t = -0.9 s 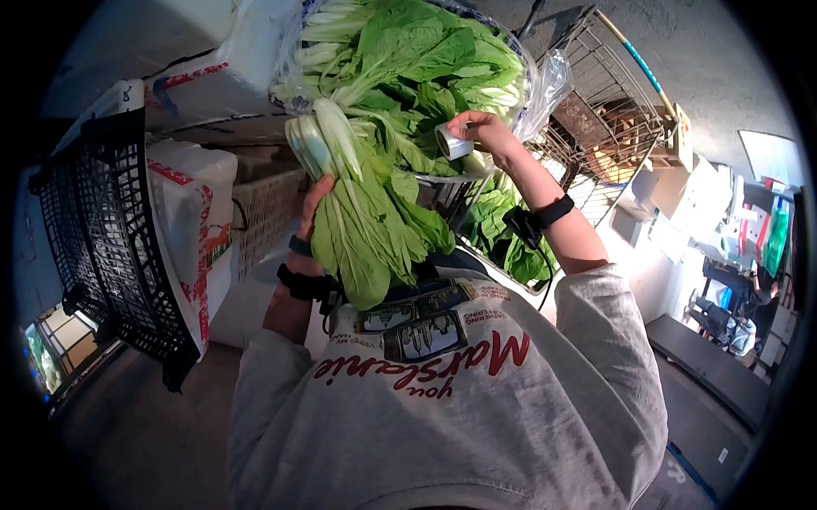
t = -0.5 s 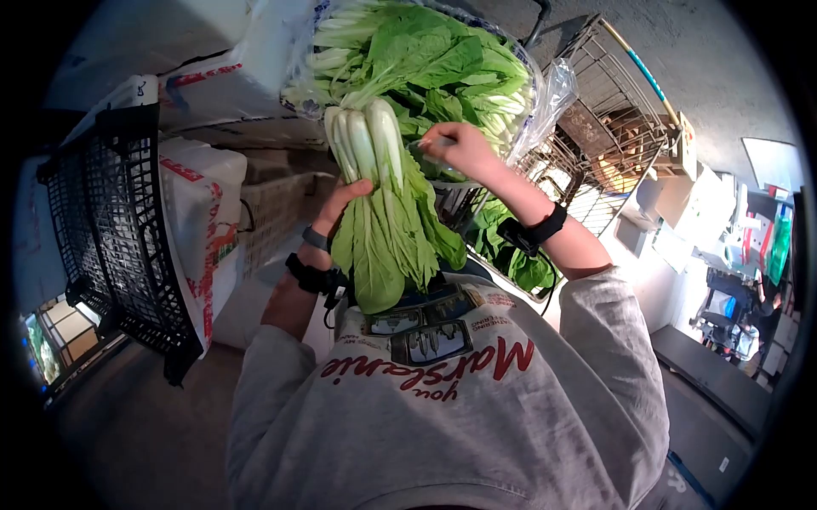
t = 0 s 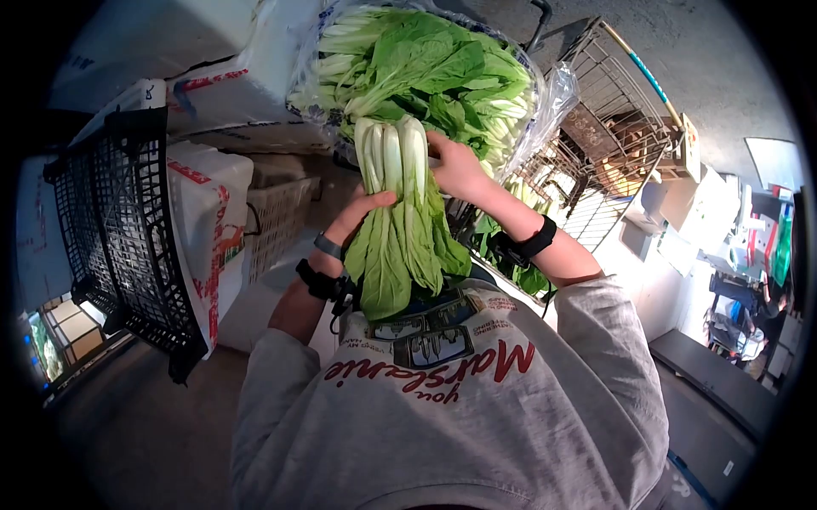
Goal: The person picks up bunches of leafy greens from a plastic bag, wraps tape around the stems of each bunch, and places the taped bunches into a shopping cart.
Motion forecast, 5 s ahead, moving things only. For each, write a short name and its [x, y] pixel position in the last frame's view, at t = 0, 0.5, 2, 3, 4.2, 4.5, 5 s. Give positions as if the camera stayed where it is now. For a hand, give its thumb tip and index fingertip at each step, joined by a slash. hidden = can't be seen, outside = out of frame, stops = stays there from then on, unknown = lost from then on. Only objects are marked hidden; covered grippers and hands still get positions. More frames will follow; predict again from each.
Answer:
bunch of bok choy: [400, 210] [397, 207] [437, 226] [423, 218] [422, 228] [393, 195] [406, 217]
roll of clear tape: [431, 156] [471, 173] hidden [473, 190] [461, 207] [459, 210] [452, 179]
left hand: [392, 190]/[403, 165] [396, 180]/[403, 166] [452, 236]/[454, 192] [428, 181]/[447, 168] [424, 247]/[431, 205] [389, 194]/[394, 173] [409, 224]/[398, 176]
right hand: [418, 160]/[417, 137] [469, 187]/[449, 152] [448, 182]/[422, 151] [470, 190]/[452, 176] [449, 199]/[435, 202] [457, 228]/[448, 165] [451, 139]/[431, 139]

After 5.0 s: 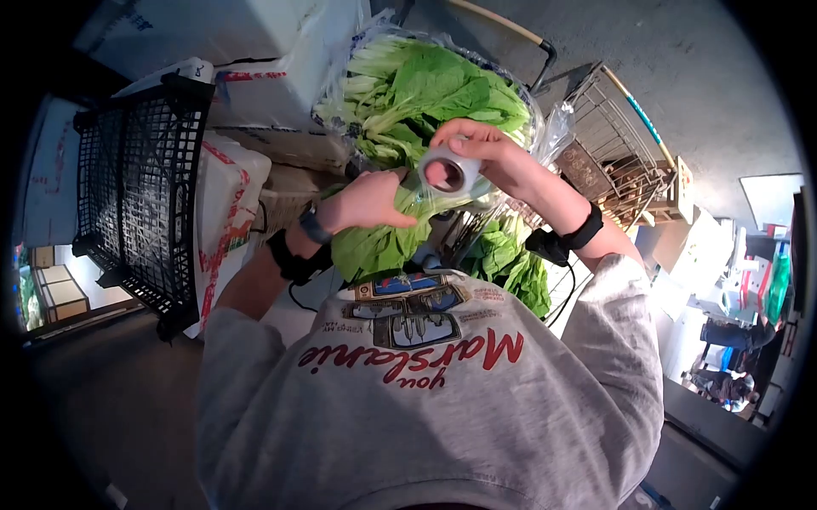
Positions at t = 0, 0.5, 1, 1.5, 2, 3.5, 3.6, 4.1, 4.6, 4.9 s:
bunch of bok choy: [406, 217] [390, 202] [407, 200] [407, 177] [396, 189] [426, 327] [410, 308] [456, 220] [525, 248] [509, 245]
roll of clear tape: [447, 172] [415, 153] [424, 192] [434, 239] [419, 180] [454, 138] stops
left hand: [408, 222]/[403, 181] [389, 227]/[399, 181] [397, 226]/[405, 176] [411, 191]/[401, 149] [400, 216]/[416, 183] [409, 345]/[418, 293] [397, 329]/[394, 276] [450, 221]/[449, 197] [524, 230]/[509, 213] [497, 249]/[498, 228]
right hand: [449, 140]/[434, 140] [435, 160]/[416, 133] [433, 190]/[416, 162] [449, 235]/[440, 221] [437, 191]/[412, 158] [469, 158]/[456, 153] [460, 145]/[445, 139] [469, 236]/[471, 198] [531, 236]/[529, 240] [494, 231]/[513, 239]

